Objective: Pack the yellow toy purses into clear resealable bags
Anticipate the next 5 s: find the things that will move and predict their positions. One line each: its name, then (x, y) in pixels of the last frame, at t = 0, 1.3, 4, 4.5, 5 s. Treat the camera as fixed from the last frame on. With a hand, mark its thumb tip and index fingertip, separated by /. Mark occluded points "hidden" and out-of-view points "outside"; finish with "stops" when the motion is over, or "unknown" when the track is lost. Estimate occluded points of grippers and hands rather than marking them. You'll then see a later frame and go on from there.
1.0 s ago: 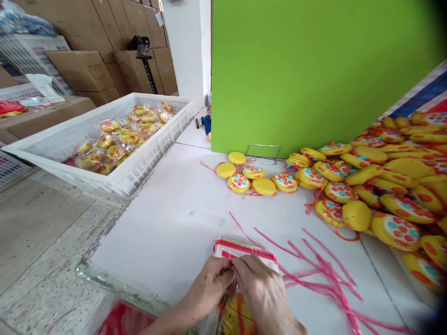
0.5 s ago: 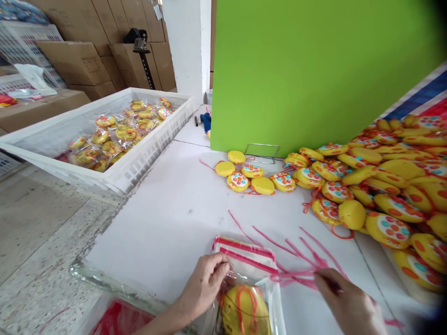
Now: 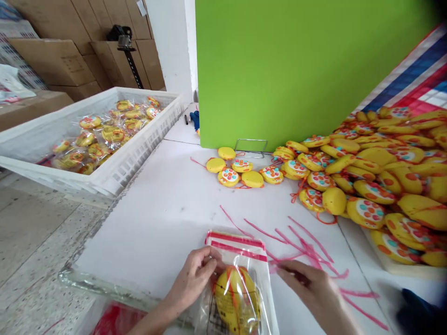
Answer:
yellow toy purse: (237, 298) (62, 94) hidden hidden hidden
yellow toy purse: (253, 179) (252, 178) (224, 281) (234, 281) (239, 290)
clear resealable bag: (235, 294) (61, 94) hidden hidden hidden
clear resealable bag: hidden (229, 244) (224, 271) (235, 269) (240, 280)
left hand: (220, 260)/(222, 263) (135, 189)/(132, 180) (228, 261)/(228, 270) (223, 254)/(222, 264) (223, 257)/(221, 262)
right hand: (281, 270)/(280, 270) (254, 178)/(258, 178) (233, 255)/(228, 259) unknown

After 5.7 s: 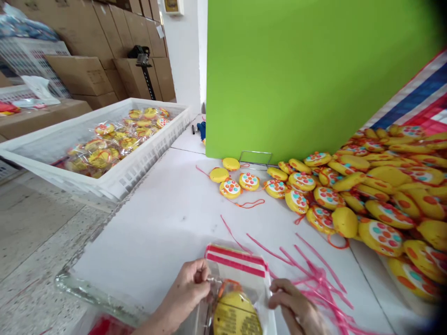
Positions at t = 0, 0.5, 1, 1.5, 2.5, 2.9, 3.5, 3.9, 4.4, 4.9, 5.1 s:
yellow toy purse: (236, 316) (87, 107) hidden hidden hidden hidden hidden hidden hidden hidden hidden
yellow toy purse: (230, 189) (230, 189) (227, 186) (255, 209) (264, 273) (247, 275) outside (229, 329) (236, 324) stops
clear resealable bag: (236, 308) (87, 107) hidden hidden hidden hidden hidden hidden hidden hidden hidden
clear resealable bag: hidden (220, 265) (220, 265) (220, 265) (248, 322) (244, 320) (221, 319) (213, 319) (220, 307) (226, 309) (229, 314)
pink peel-off strip: hidden hidden hidden hidden hidden hidden (241, 279) (263, 281) (286, 284) (297, 308) hidden
left hand: (208, 286)/(200, 282) (196, 243)/(202, 242) unknown
right hand: (281, 300)/(272, 308) (258, 213)/(251, 201) (229, 190)/(229, 183) (260, 209)/(258, 214) (275, 285)/(267, 256) (261, 301)/(255, 274) (242, 310)/(243, 331) (228, 271)/(223, 272) (302, 283)/(303, 287) (302, 309)/(302, 306) (255, 291)/(255, 287)

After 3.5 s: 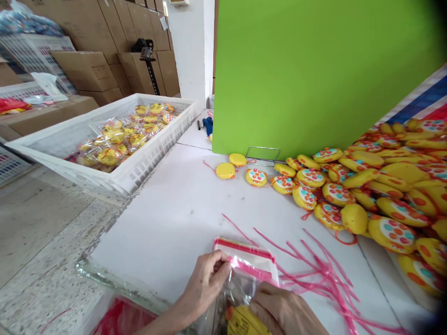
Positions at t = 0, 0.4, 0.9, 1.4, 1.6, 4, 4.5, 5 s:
yellow toy purse: (244, 322) (241, 315) (247, 311) (247, 313) (247, 313) hidden hidden hidden
yellow toy purse: (256, 177) (256, 177) (256, 177) (256, 177) (256, 177) (258, 208) (275, 271) (262, 270)
clear resealable bag: (242, 302) (234, 302) (238, 292) (244, 294) (246, 299) hidden hidden hidden
clear resealable bag: hidden hidden hidden hidden hidden (241, 255) (247, 300) hidden
pink peel-off strip: (251, 270) (272, 273) (294, 277) (305, 300) hidden hidden hidden hidden
left hand: (235, 261)/(227, 274) (236, 269)/(234, 279) (227, 264)/(227, 278) (220, 260)/(220, 246) (228, 262)/(229, 268) unknown
right hand: (252, 298)/(253, 318) (237, 263)/(233, 263) (310, 277)/(311, 281) (310, 301)/(310, 298) (264, 282)/(263, 279) (258, 203)/(261, 191) (284, 271)/(282, 256) (274, 277)/(261, 260)

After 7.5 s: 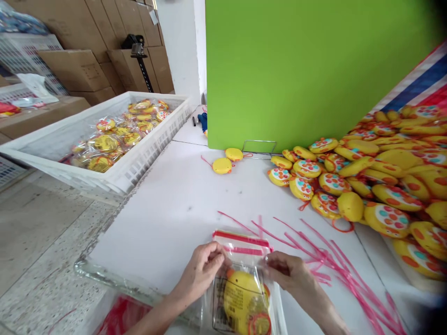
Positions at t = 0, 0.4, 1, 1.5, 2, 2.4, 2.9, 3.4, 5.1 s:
yellow toy purse: (246, 301) (250, 305) (97, 127) hidden hidden hidden hidden hidden hidden
yellow toy purse: (222, 166) (222, 166) (222, 166) (220, 167) (240, 197) (253, 224) (267, 241) (266, 263) hidden
clear resealable bag: (241, 296) (245, 300) (93, 125) hidden hidden hidden hidden hidden hidden
dark blue cloth: hidden hidden hidden hidden hidden hidden hidden outside (244, 228)
left hand: (225, 255)/(227, 262) (222, 261)/(221, 271) (109, 172)/(109, 164) unknown
right hand: (263, 267)/(264, 269) (275, 277)/(274, 288) (289, 240)/(287, 228) (221, 165)/(224, 162) (246, 199)/(245, 193) (259, 229)/(259, 213) (274, 248)/(271, 227) (284, 269)/(277, 243) (243, 234)/(241, 208)

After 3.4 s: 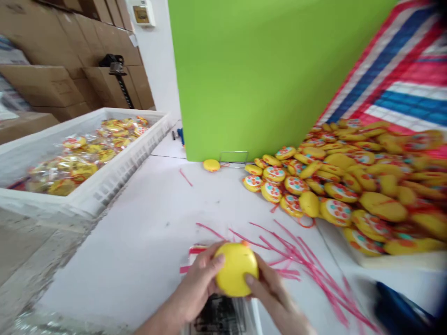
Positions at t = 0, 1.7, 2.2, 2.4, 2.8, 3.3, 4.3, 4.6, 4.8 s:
yellow toy purse: (235, 269) hidden (219, 252) (215, 249) (225, 242) (224, 203) (223, 257) (211, 272) (212, 277)
clear resealable bag: (219, 311) (219, 311) (219, 311) (219, 311) (219, 311) (220, 299) (218, 312) (209, 318) (196, 308)
dark blue cloth: (404, 313) (208, 236) (277, 255) (301, 262) (363, 279) stops
right hand: (252, 272)/(248, 247) (213, 243)/(209, 218) unknown

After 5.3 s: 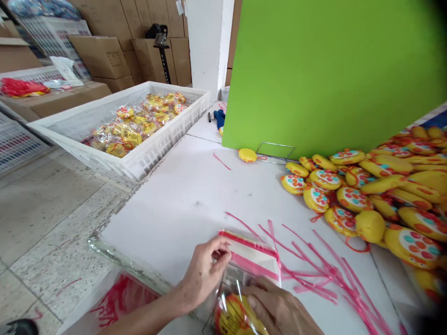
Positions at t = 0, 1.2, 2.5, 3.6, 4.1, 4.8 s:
yellow toy purse: (237, 317) (243, 310) (246, 303) hidden hidden hidden
yellow toy purse: (247, 155) (247, 155) (247, 155) (247, 155) (241, 164) (270, 238)
clear resealable bag: (236, 298) (242, 302) (246, 299) hidden hidden hidden
left hand: (231, 252)/(232, 246) (236, 262)/(236, 276) (224, 256)/(223, 258) unknown

